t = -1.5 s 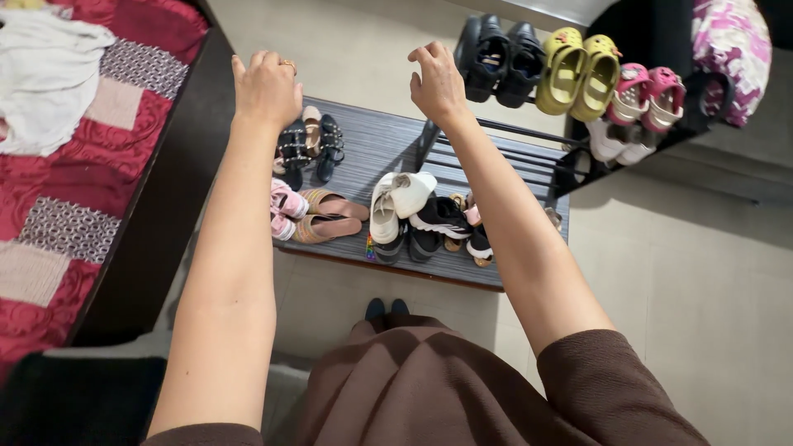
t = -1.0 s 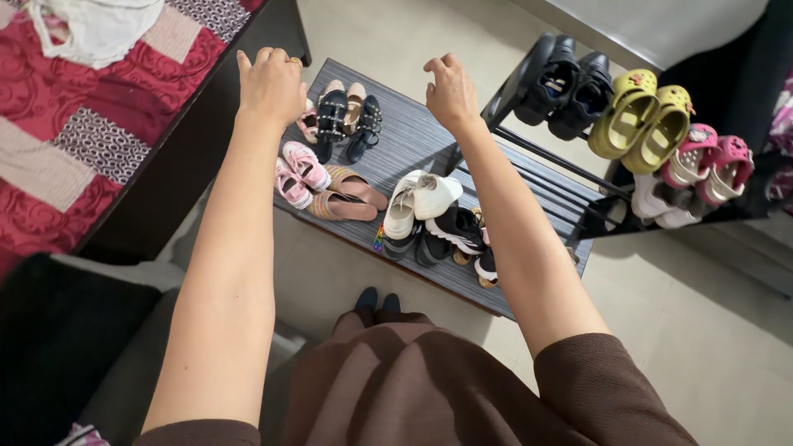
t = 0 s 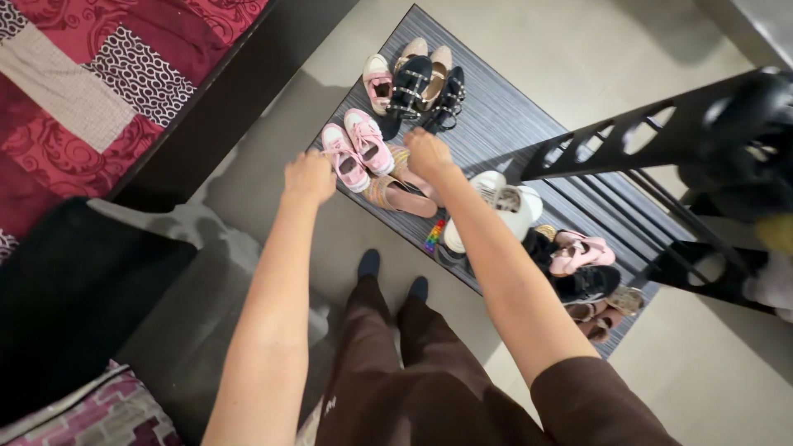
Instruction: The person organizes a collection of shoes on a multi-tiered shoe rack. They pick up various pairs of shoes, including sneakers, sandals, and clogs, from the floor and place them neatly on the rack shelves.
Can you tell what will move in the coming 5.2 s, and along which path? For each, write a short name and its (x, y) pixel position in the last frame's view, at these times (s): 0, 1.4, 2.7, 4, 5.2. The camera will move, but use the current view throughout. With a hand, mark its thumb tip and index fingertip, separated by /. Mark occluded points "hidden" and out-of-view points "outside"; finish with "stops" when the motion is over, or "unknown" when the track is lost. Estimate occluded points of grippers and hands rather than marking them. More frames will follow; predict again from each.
pink and white sneaker: (344, 157) (342, 131) (721, 294) (689, 186) (694, 198)
left hand: (334, 178)/(325, 163) (315, 171)/(310, 161) (608, 165)/(624, 147) (532, 161)/(536, 145) (511, 126)/(515, 114)
right hand: (416, 154)/(408, 147) (363, 167)/(357, 160) (651, 290)/(691, 287) (642, 181)/(683, 167) (631, 183)/(663, 181)

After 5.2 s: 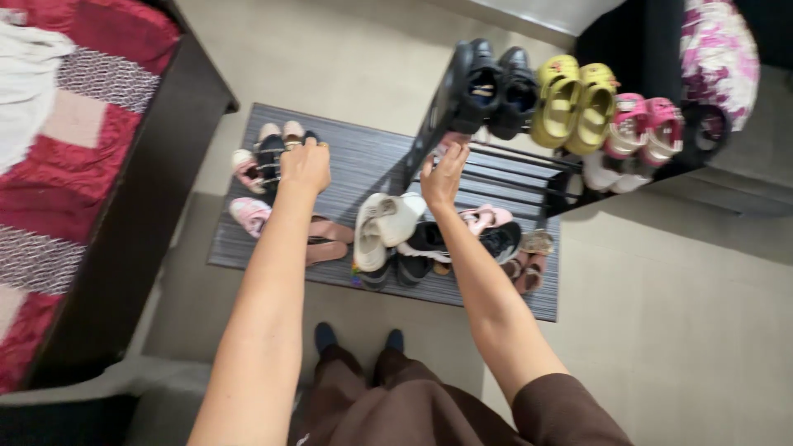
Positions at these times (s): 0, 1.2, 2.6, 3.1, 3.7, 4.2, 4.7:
pink and white sneaker: (451, 145) hidden (433, 165) stops
pink and white sneaker: (250, 216) (261, 222) (344, 158) (444, 227) (482, 182) (469, 177) (461, 168)
left hand: (318, 164)/(318, 154) (190, 263)/(193, 255) (282, 165)/(282, 166) (382, 156)/(389, 144) (395, 160)/(417, 116) (392, 149)/(428, 103) (414, 139)/(439, 92)
right hand: (431, 156)/(447, 143) (277, 247)/(270, 240) (379, 201)/(370, 187) (475, 261)/(470, 252) (491, 213)/(487, 198) (477, 186)/(482, 173) (466, 170)/(481, 154)

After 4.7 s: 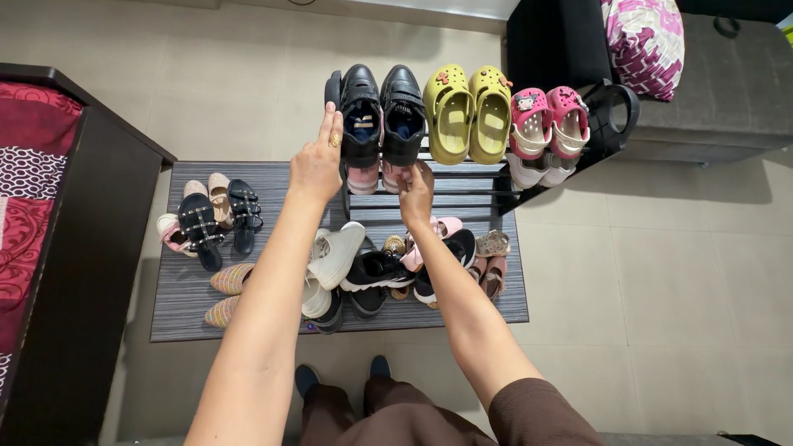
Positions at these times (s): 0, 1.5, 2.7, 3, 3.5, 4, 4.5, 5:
dusty pink strap flat: (477, 271) (477, 271) (477, 271) (477, 271) (477, 271) (476, 276) (483, 278) (450, 225)
left hand: (326, 164)/(336, 111) (349, 193)/(358, 185) (437, 253)/(447, 244) (449, 288)/(452, 284) (450, 304)/(452, 300) (452, 303)/(458, 293) (465, 287)/(473, 281) (432, 252)/(435, 247)
right hand: (400, 178)/(409, 160) (525, 235)/(540, 215) (541, 327)/(549, 315) (517, 326)/(516, 314) (491, 320)/(488, 304) (493, 321)/(494, 308) (501, 304)/(504, 288) (479, 263)/(477, 248)

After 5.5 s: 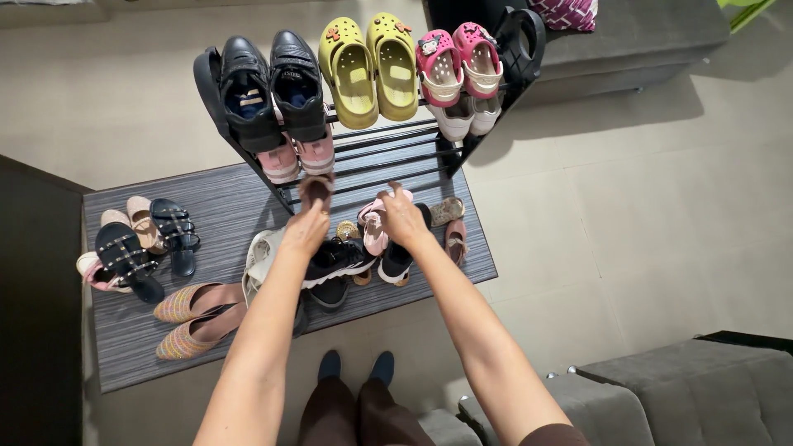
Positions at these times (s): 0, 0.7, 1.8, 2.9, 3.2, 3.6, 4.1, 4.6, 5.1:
dusty pink strap flat: (315, 195) (297, 190) (356, 195) (306, 189) (300, 192) stops
dusty pink strap flat: (456, 242) (456, 242) (456, 242) (456, 242) (456, 242) (456, 242) (460, 237) (465, 242) (397, 184)
left hand: (320, 222)/(320, 218) (308, 204)/(304, 195) (352, 218)/(364, 206) (306, 197)/(307, 187) (303, 205)/(305, 187) (362, 225)/(368, 211) (422, 256)/(422, 241) (417, 250)/(417, 231) (357, 229)/(352, 208)
right hand: (386, 216)/(381, 195) (367, 218)/(364, 201) (382, 225)/(380, 204) (384, 225)/(384, 207) (390, 226)/(392, 210) (435, 246)/(436, 230) (455, 273)/(454, 256) (461, 257)/(464, 250) (402, 221)/(394, 212)

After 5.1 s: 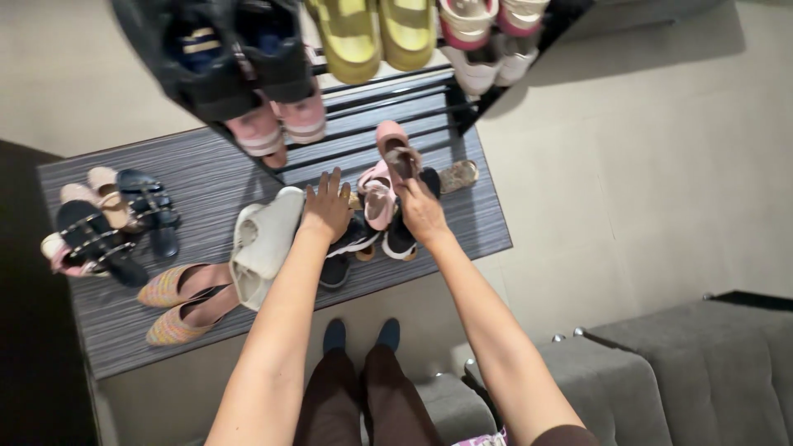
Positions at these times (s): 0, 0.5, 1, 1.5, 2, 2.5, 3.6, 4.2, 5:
dusty pink strap flat: (398, 152) (315, 147) (311, 149) (302, 143) stops
left hand: (352, 207)/(345, 183) (293, 195)/(277, 168) (284, 188)/(281, 165) (285, 196)/(289, 180) (323, 184)/(330, 181) (283, 107)/(299, 92) outside outside outside
right hand: (404, 199)/(395, 189) (316, 171)/(301, 151) (310, 163)/(295, 148) (352, 199)/(329, 167) (456, 184)/(443, 152) (577, 136)/(564, 119) outside outside (116, 202)/(107, 185)

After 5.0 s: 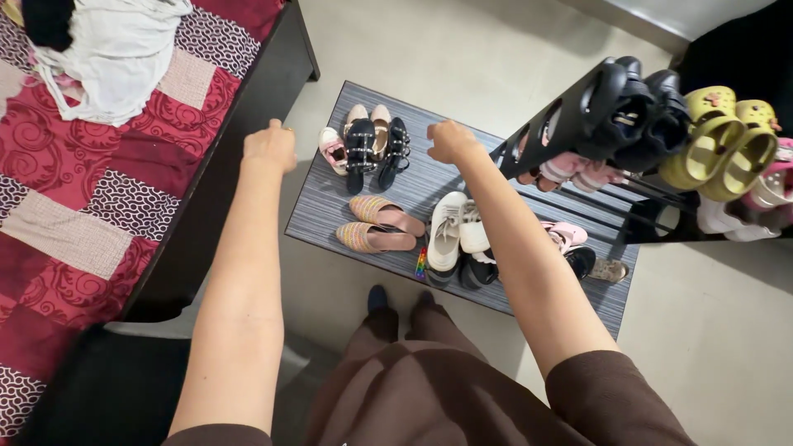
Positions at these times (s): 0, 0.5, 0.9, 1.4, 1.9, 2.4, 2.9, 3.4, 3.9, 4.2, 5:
black studded sandal: (359, 152) (359, 152) (359, 152) (353, 157) (380, 172) (370, 192) (356, 188) (388, 173) (406, 209) (450, 229) (577, 234)
black studded sandal: (393, 152) (393, 152) (393, 152) (388, 165) (425, 169) (433, 171) (435, 165) (459, 183) (499, 241) (545, 259) (635, 269)
left hand: (292, 161)/(284, 140) (328, 186)/(328, 177) (357, 200)/(361, 190) (355, 203)/(356, 196) (363, 210)/(368, 204) (364, 218)/(367, 215) (357, 203)/(358, 200) (371, 188)/(371, 184) (415, 220)/(408, 200) (446, 246)/(444, 218) (569, 281)/(559, 236)
right hand: (431, 153)/(430, 137) (416, 173)/(413, 165) (409, 186)/(401, 174) (403, 197)/(393, 180) (420, 190)/(418, 185) (429, 196)/(427, 188) (434, 182)/(433, 169) (463, 181)/(457, 176) (498, 233)/(504, 221) (522, 266)/(544, 249) (610, 286)/(635, 269)

